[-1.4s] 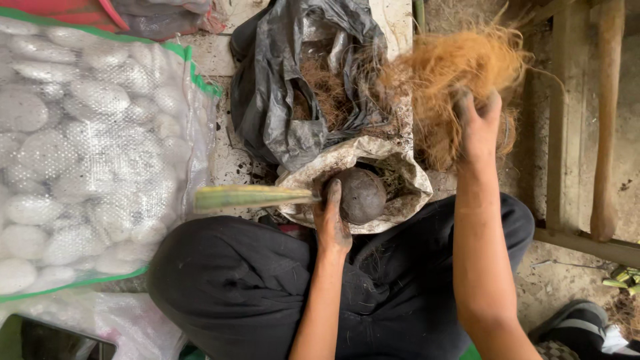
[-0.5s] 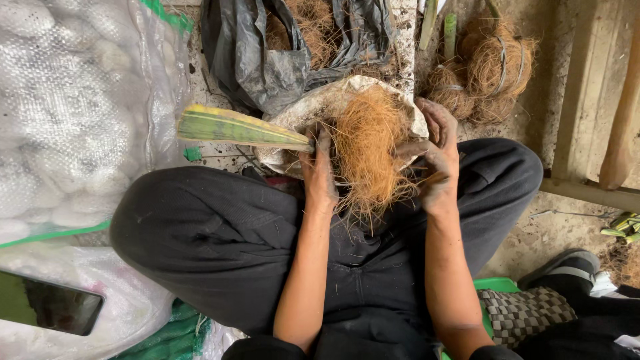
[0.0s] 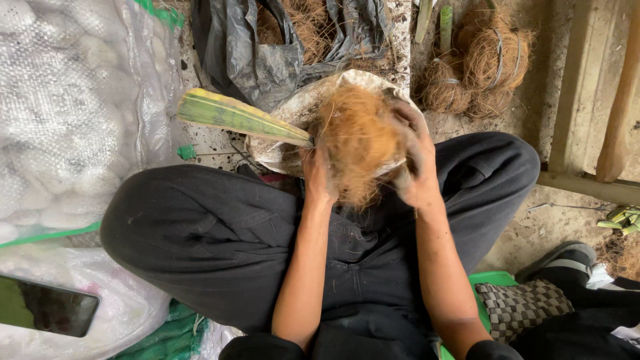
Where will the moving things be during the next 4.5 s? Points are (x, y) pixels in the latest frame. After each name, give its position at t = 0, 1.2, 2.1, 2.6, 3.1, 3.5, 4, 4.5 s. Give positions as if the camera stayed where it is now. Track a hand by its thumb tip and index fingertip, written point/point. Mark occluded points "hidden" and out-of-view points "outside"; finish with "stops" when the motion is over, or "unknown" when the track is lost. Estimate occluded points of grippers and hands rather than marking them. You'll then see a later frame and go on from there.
soil ball with snake plant leaf: (348, 150) (345, 154) (349, 159) (376, 156) (372, 171) (361, 168) (336, 158) (349, 158)
orange coconut fiber clump: (358, 140) (359, 153) (354, 165) (389, 178) (388, 194) (383, 177) (375, 164) (363, 163)
left hand: (322, 131)/(313, 117) (306, 131)/(315, 119) (329, 140)/(314, 116) (339, 147)/(329, 115) (354, 151)/(353, 116) (341, 148)/(350, 133) (303, 130)/(327, 123) (319, 130)/(337, 124)
right hand: (402, 167)/(387, 117) (376, 203)/(365, 163) (339, 195)/(358, 122) (394, 163)/(386, 112) (385, 163)/(358, 134) (399, 153)/(370, 133) (384, 158)/(406, 97) (345, 216)/(378, 128)

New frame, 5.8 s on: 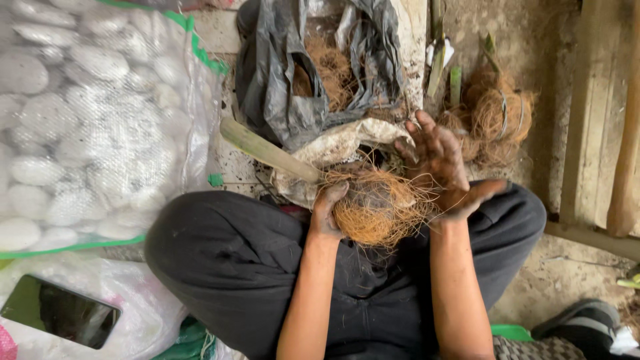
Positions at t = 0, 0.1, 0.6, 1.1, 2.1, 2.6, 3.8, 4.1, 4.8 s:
soil ball with snake plant leaf: (365, 202) (364, 203) (335, 172) (337, 156) (353, 168) (355, 170) (361, 209) (357, 208) (348, 207)
orange coconut fiber clump: (374, 212) (372, 211) (343, 182) (341, 166) (357, 177) (360, 181) (360, 229) (352, 228) (351, 227)
brown coconut fiber clump: (326, 76) (326, 76) (326, 76) (319, 78) (323, 75) (364, 61) (395, 192) (403, 214) (473, 174)
left hand: (343, 189)/(358, 173) (345, 186)/(361, 169) (307, 154)/(327, 135) (303, 140)/(314, 132) (325, 153)/(332, 145) (325, 158)/(333, 148) (336, 201)/(340, 175) (330, 187)/(339, 172) (313, 184)/(327, 175)
right hand: (475, 173)/(424, 132) (436, 121)/(405, 103) (316, 150)/(301, 128) (336, 94)/(325, 77) (322, 108)/(316, 73) (412, 55)/(416, 60) (414, 169)/(458, 137) (426, 243)/(457, 176) (483, 169)/(483, 158)

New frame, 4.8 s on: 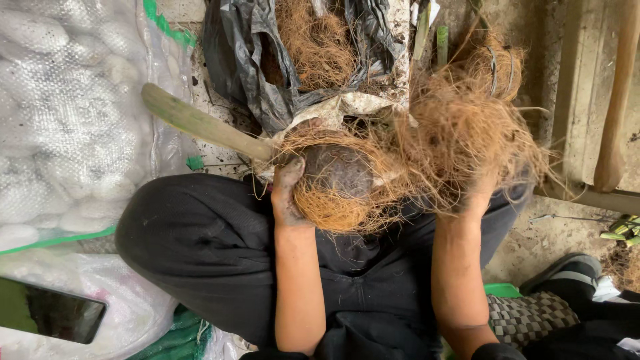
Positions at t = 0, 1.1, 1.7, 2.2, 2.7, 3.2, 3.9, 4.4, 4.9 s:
soil ball with snake plant leaf: (336, 182) (326, 179) (355, 177) (360, 178) (365, 186) (360, 187) (357, 188) (362, 175) (369, 184)
orange coconut fiber clump: (340, 202) (322, 194) (348, 195) (351, 203) (362, 213) hidden hidden hidden (379, 203)
brown coconut fiber clump: (462, 138) (417, 184) (385, 185) (388, 190) (381, 186) (373, 196) (363, 185) (368, 173) (368, 164)
left hand: (299, 160)/(313, 151) (291, 150)/(308, 137) (322, 156)/(339, 145) (333, 179)/(334, 150) (348, 182)/(348, 125) (341, 178)/(347, 157) (334, 178)/(338, 150) (340, 173)/(337, 136) (363, 212)/(341, 125)
right hand: (472, 133)/(472, 121) (441, 165)/(459, 132) (372, 185)/(386, 158) (411, 178)/(458, 141) (386, 182)/(394, 165) (392, 212)/(389, 173) (367, 230)/(387, 156) (363, 212)/(408, 149) (404, 166)/(383, 145)

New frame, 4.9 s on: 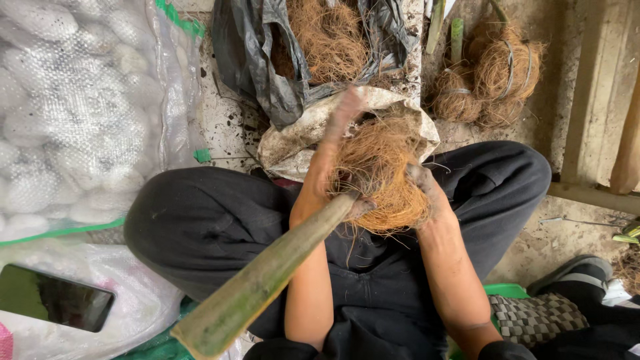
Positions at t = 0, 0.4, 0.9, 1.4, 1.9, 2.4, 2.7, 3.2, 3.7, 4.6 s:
soil ball with snake plant leaf: (378, 180) (370, 180) (399, 161) (364, 165) (368, 166) (357, 163) (381, 163) (392, 188) (378, 172) (391, 173)
orange coconut fiber clump: (388, 200) (372, 190) (403, 156) (366, 162) (370, 161) (357, 161) (381, 163) (395, 193) (378, 172) (394, 175)
brown coconut fiber clump: (378, 160) (380, 169) (400, 169) (368, 175) (388, 181) (381, 174) (383, 164) (395, 193) (378, 172) (394, 175)
left hand: (372, 209)/(352, 120) (332, 152)/(351, 150) (374, 155)/(358, 109) (321, 145)/(341, 135) (328, 142)/(349, 131) (308, 140)/(335, 130) (335, 147)/(350, 129) (376, 176)/(400, 169) (325, 148)/(343, 119) (364, 153)/(371, 148)
right hand: (414, 163)/(392, 140) (421, 157)/(404, 112) (414, 175)/(417, 138) (385, 215)/(413, 138) (455, 153)/(407, 120) (399, 213)/(451, 135) (410, 181)/(417, 138) (434, 151)/(405, 129) (389, 216)/(418, 158) (422, 165)/(396, 130)

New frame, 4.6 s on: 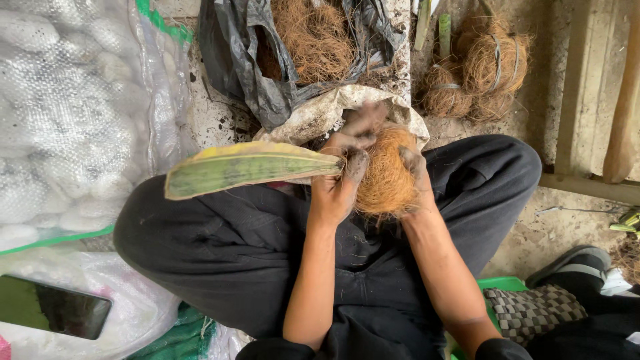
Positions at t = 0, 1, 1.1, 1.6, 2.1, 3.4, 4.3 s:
soil ball with snake plant leaf: (382, 170) (355, 168) (352, 170) (350, 166) (385, 156) (372, 175) (366, 170)
orange coconut fiber clump: (385, 172) (355, 168) (352, 170) (350, 164) (387, 153) (375, 177) (368, 172)
brown coconut fiber clump: (385, 172) (357, 175) (354, 175) (352, 170) (390, 159) (375, 177) (368, 172)
left hand: (354, 151)/(361, 146) (299, 145)/(313, 130) (295, 149)/(304, 130) (285, 146)/(312, 136) (394, 176)/(369, 136) (354, 170)/(356, 159) (325, 148)/(343, 138)
right hand: (413, 161)/(386, 128) (418, 215)/(399, 139) (408, 215)/(387, 147) (351, 212)/(366, 168) (411, 167)/(422, 148) (408, 179)/(439, 121) (371, 215)/(391, 143)

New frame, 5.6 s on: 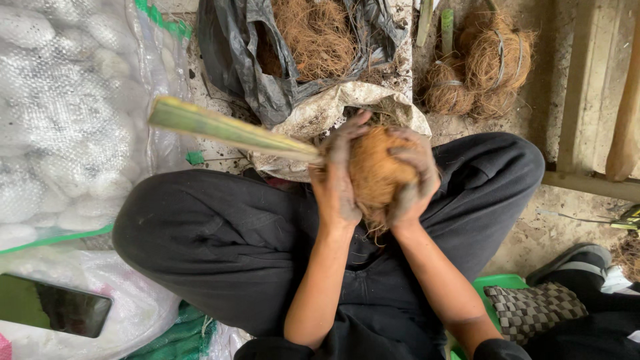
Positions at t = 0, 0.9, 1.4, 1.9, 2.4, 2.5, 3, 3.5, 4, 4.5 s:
soil ball with snake plant leaf: (374, 168) (370, 168) (379, 172) (384, 173) (381, 172) (382, 174) (385, 169) (374, 168) (356, 164) (388, 164)
orange coconut fiber clump: (376, 168) (371, 170) (381, 174) (383, 177) (381, 174) (382, 176) (387, 169) (375, 168) (356, 164) (388, 164)
brown coconut fiber clump: (376, 168) (371, 170) (381, 174) (383, 177) (381, 174) (382, 176) (387, 169) (375, 168) (358, 168) (388, 164)
left hand: (335, 141)/(356, 129) (346, 142)/(358, 133) (338, 148)/(363, 163) (348, 155)/(375, 149) (338, 153)/(357, 138) (344, 149)/(364, 144) (345, 147)/(370, 144) (340, 142)/(357, 136) (305, 141)/(322, 135) (388, 209)/(370, 128)
right hand: (405, 181)/(391, 146) (403, 167)/(391, 136) (437, 162)/(441, 116) (405, 167)/(395, 136) (384, 192)/(393, 141) (399, 182)/(390, 138) (388, 180)/(392, 128) (388, 169)/(382, 140) (408, 194)/(384, 131) (442, 133)/(410, 122)

